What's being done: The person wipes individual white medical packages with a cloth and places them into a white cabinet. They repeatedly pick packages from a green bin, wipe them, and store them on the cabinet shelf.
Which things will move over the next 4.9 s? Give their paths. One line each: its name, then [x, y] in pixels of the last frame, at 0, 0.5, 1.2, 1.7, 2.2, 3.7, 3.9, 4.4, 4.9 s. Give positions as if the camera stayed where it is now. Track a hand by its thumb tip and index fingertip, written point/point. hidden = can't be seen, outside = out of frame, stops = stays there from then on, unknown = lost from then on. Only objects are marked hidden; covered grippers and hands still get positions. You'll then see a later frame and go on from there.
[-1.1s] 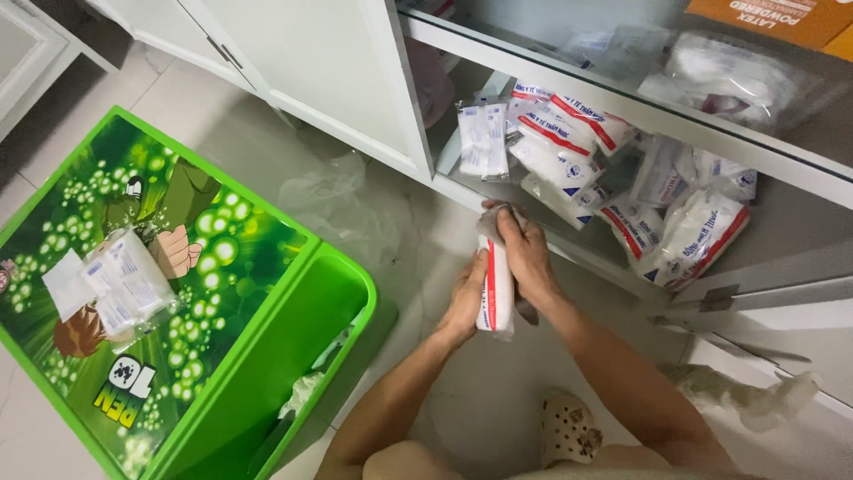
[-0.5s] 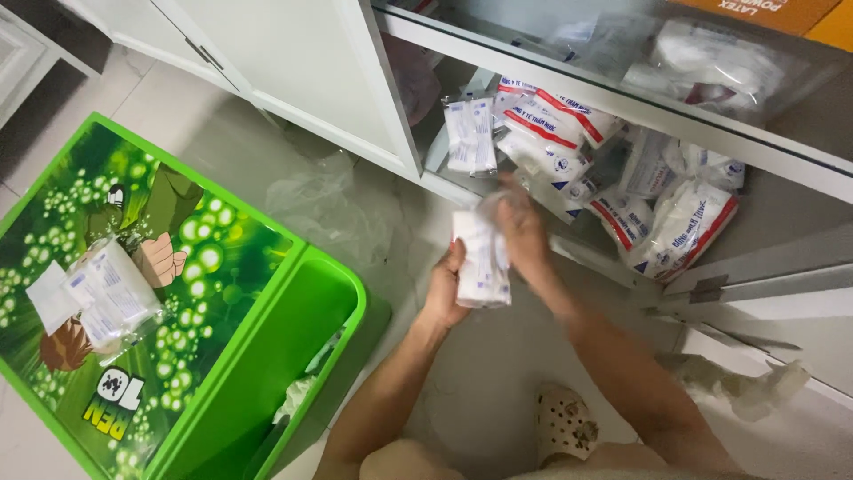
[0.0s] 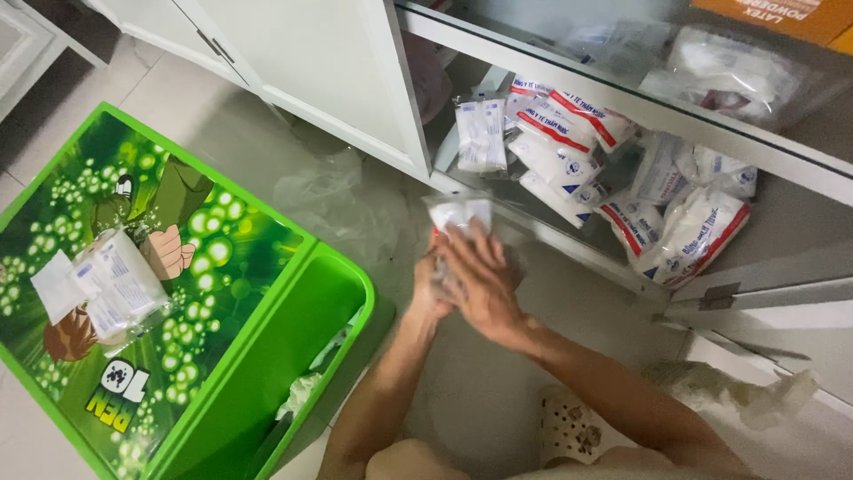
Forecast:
white medical package with red stripe: [460, 233] [480, 244] [585, 186] [571, 184] [754, 137] hidden hidden [781, 128] [781, 128]
grey-brown cloth: [469, 271] [528, 270] [591, 242] [576, 268] [565, 290] [523, 284] [522, 284] [540, 161] [531, 179]
white medical package with red stripe: [120, 285] [120, 285] [120, 285] [120, 285] hidden [149, 239] [228, 194] [516, 219] [521, 236]
left hand: [430, 240]/[453, 231] [459, 242]/[465, 229] [502, 224]/[511, 199] [538, 213]/[518, 170] [693, 191]/[695, 161] [185, 222]/[149, 210] [258, 176]/[249, 151] [505, 177]/[517, 155] [517, 204]/[526, 194]
right hand: [435, 283]/[440, 241] [533, 220]/[518, 225] [603, 208]/[603, 205] [590, 228]/[589, 225] [593, 239]/[588, 235] [523, 240]/[517, 238] [527, 236]/[520, 235] [554, 169]/[559, 151] [533, 182]/[549, 151]

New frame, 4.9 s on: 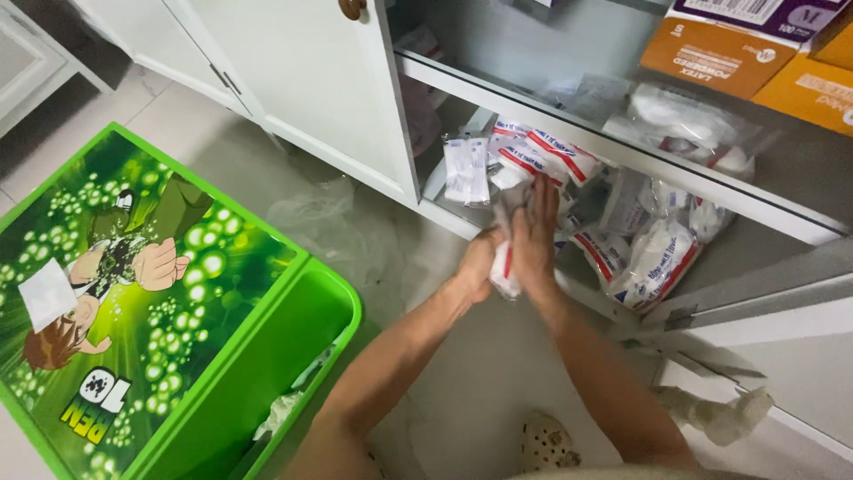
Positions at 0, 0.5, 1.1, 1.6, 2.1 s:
grey-brown cloth: [514, 207] [526, 240] [520, 277] [501, 268] [518, 283]
white medical package with red stripe: [505, 260] [505, 233] [515, 235] [499, 214] [507, 213]
left hand: [502, 230]/[511, 221] [490, 221]/[497, 202] [505, 225]/[502, 197] [494, 210]/[488, 183] [490, 201]/[470, 179]
right hand: [517, 209]/[531, 181] [526, 215]/[528, 205] [544, 218]/[534, 215] [514, 241]/[529, 220] [525, 244]/[523, 231]

